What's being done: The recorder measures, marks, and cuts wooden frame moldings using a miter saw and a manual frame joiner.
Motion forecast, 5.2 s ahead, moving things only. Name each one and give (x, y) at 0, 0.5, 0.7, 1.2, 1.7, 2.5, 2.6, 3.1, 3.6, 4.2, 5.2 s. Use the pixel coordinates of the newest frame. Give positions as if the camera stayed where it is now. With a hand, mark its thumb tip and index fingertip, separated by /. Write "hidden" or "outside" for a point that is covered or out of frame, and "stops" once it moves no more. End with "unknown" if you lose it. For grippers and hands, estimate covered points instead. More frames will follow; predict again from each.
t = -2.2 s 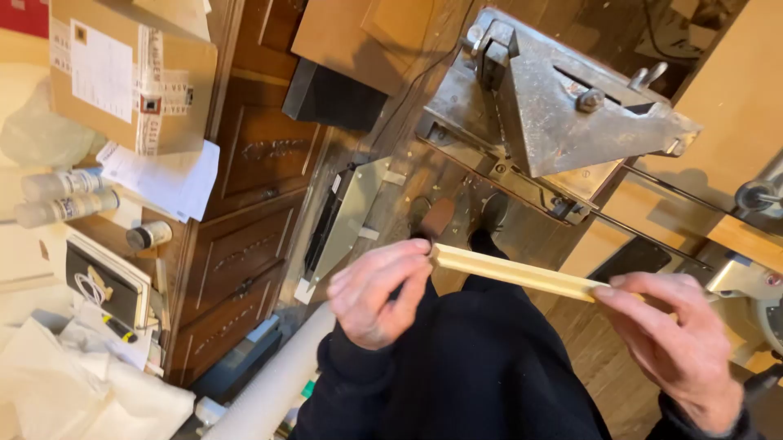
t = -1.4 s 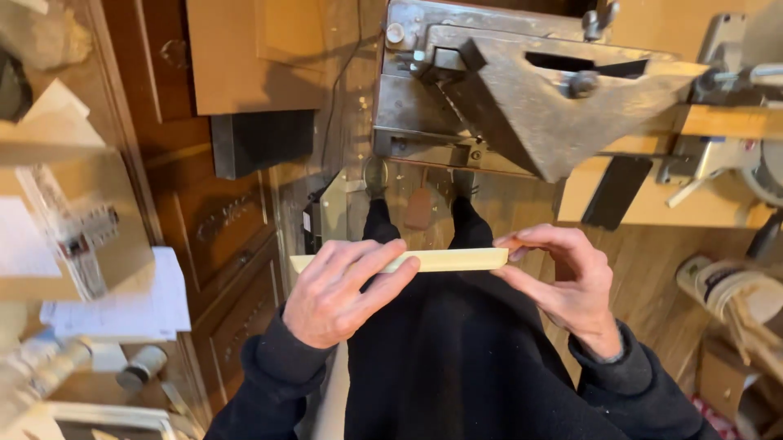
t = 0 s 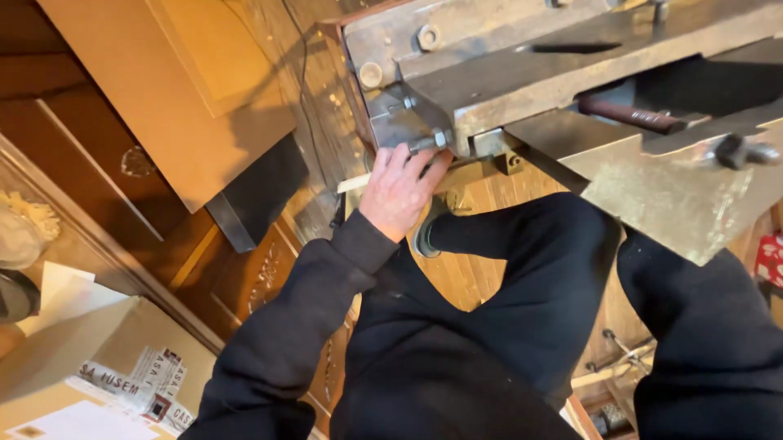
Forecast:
triangular metal miter cutter blade: (691, 183) (647, 157) (637, 153) (589, 132) (650, 163) (629, 146) (648, 159) (673, 180) (674, 177) (646, 163) (669, 169)
left hand: (425, 183)/(448, 151) (430, 183)/(447, 149) (430, 184)/(446, 151) (427, 185)/(446, 151) (427, 188)/(446, 156) (446, 181)/(444, 159) (445, 180)/(442, 162) (425, 192)/(442, 171) (448, 186)/(445, 168) (434, 185)/(443, 159) (431, 192)/(445, 170)
right hand: (621, 162)/(618, 158) (637, 115)/(633, 112) (638, 108)/(635, 105) (637, 83)/(634, 79) (629, 116)/(623, 109) (663, 98)/(661, 74) (663, 101)/(663, 79) (640, 141)/(649, 121) (646, 158)/(663, 138) (650, 99)/(679, 79) (662, 130)/(621, 118)

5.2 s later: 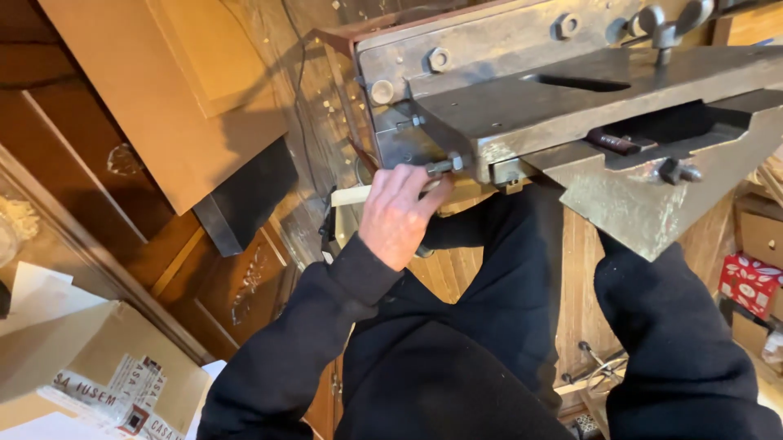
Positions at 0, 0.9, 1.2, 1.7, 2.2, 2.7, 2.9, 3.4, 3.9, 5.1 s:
short pale wooden molding strip: (405, 188) (409, 185) (411, 184) (411, 185) (410, 188) (404, 198) (398, 228) (398, 201) (409, 178) (413, 180)
triangular metal miter cutter blade: (652, 189) (671, 202) (673, 203) (661, 203) (593, 170) (626, 173) (643, 176) (653, 177) (690, 201) (632, 176)
left hand: (432, 203)/(448, 181) (447, 201)/(454, 178) (437, 198)/(452, 174) (438, 199)/(454, 172) (434, 204)/(450, 177) (433, 210)/(448, 187) (424, 247)/(444, 220) (427, 207)/(447, 182) (443, 191)/(453, 171) (447, 198)/(461, 170)
right hand: (647, 152)/(608, 139) (635, 196)/(608, 177) (635, 199)/(613, 180) (639, 151)/(627, 136) (635, 145)/(633, 130) (649, 132)/(667, 114) (647, 135)/(663, 116) (638, 178)/(649, 158) (630, 184)/(638, 165) (621, 193)/(620, 176)

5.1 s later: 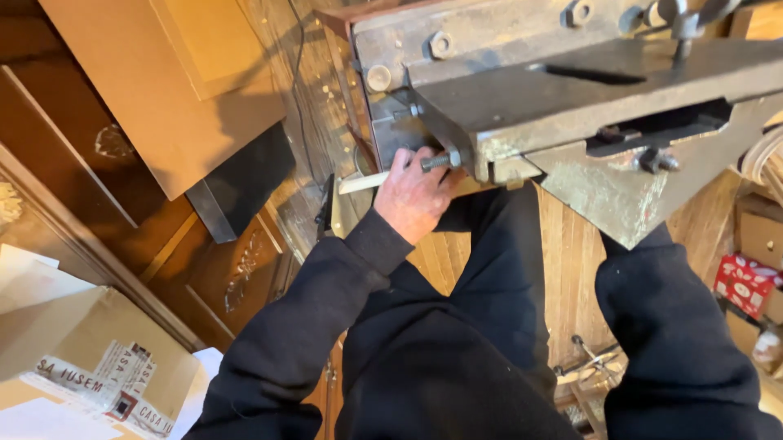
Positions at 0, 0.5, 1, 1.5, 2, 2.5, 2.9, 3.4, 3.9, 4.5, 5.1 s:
triangular metal miter cutter blade: (635, 177) (632, 180) (631, 180) (629, 180) (629, 180) (630, 178) (612, 172) (600, 166) (627, 178) (640, 190) (642, 190)
right hand: (623, 195)/(622, 177) (622, 201)/(618, 183) (620, 204)/(614, 188) (618, 205)/(608, 190) (615, 206)/(602, 192) (612, 205)/(597, 191) (620, 150)/(603, 141) (610, 154)/(595, 147) (602, 170)/(594, 157) (578, 209)/(576, 187) (600, 210)/(594, 177)

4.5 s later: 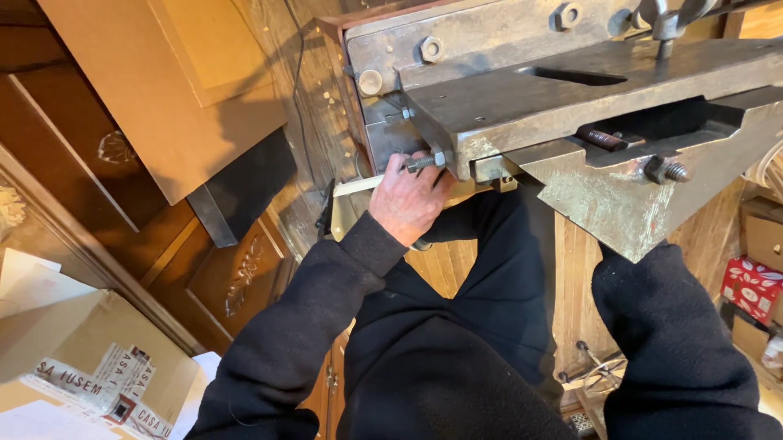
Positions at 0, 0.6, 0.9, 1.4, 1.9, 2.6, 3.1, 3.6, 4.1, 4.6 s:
short pale wooden molding strip: (407, 177) (408, 178) (408, 177) (404, 177) (397, 196) (380, 284) (405, 362) outside outside outside
triangular metal miter cutter blade: (639, 187) (639, 187) (636, 187) (583, 158) (640, 178) (665, 179) (641, 120) (548, 100) (548, 100) hidden
left hand: (439, 193)/(451, 171) (437, 190)/(447, 174) (439, 192)/(447, 176) (436, 194)/(451, 169) (431, 204)/(448, 181) (413, 307)/(432, 281) (440, 380)/(460, 374) outside outside outside
right hand: (578, 208)/(575, 186) (598, 208)/(592, 176) (595, 196)/(592, 164) (640, 116)/(659, 101) (628, 112)/(658, 98) (590, 111)/(607, 98) (619, 126)/(627, 112) outside/(670, 412) outside outside

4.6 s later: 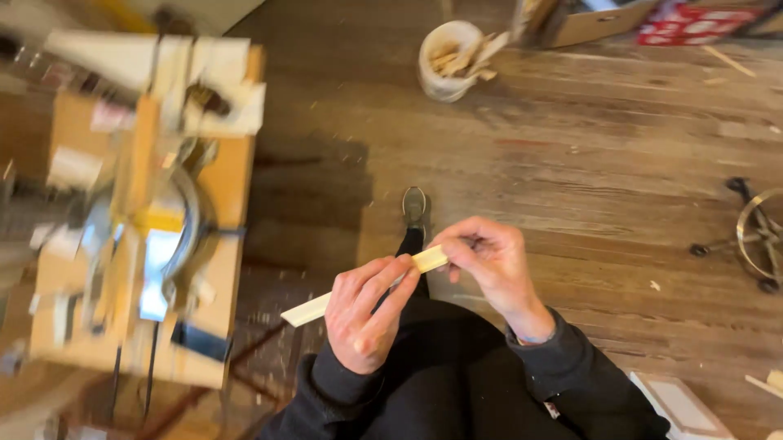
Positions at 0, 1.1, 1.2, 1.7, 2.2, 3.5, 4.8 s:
short pale wooden molding strip: (367, 285) outside outside outside outside outside outside
left hand: (402, 296)/(412, 267) outside outside outside outside outside outside
right hand: (453, 242)/(441, 237) outside outside outside outside outside outside

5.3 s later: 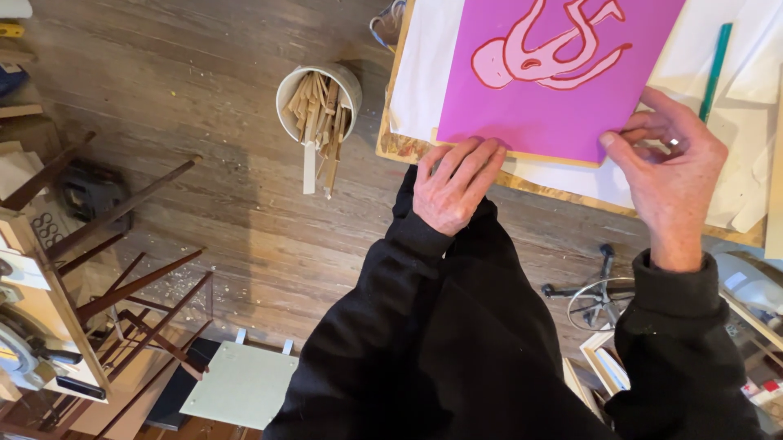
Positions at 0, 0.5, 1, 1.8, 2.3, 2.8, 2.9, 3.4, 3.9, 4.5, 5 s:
short pale wooden molding strip: (516, 155) (519, 155) (519, 153) (515, 154) (508, 162) (530, 179) (532, 179) (532, 182) (544, 182) (546, 185) (558, 195)
magenta picture with pink figures: (559, 37) (553, 43) (550, 46) (544, 57) stops
left hand: (480, 176)/(498, 147) (495, 168)/(506, 144) (501, 148)/(515, 138) (496, 146)/(510, 138) (500, 151)/(506, 140) (469, 170)/(485, 141) (468, 169)/(484, 140) stops
right hand: (607, 133)/(636, 92) (615, 134)/(643, 91) (621, 142)/(657, 82) (600, 169)/(614, 157) (594, 172)/(608, 163) (617, 199)/(623, 187) (623, 204)/(628, 194) (625, 214)/(629, 201) (636, 205)/(641, 202) (640, 209)/(642, 200) (665, 232)/(668, 225)

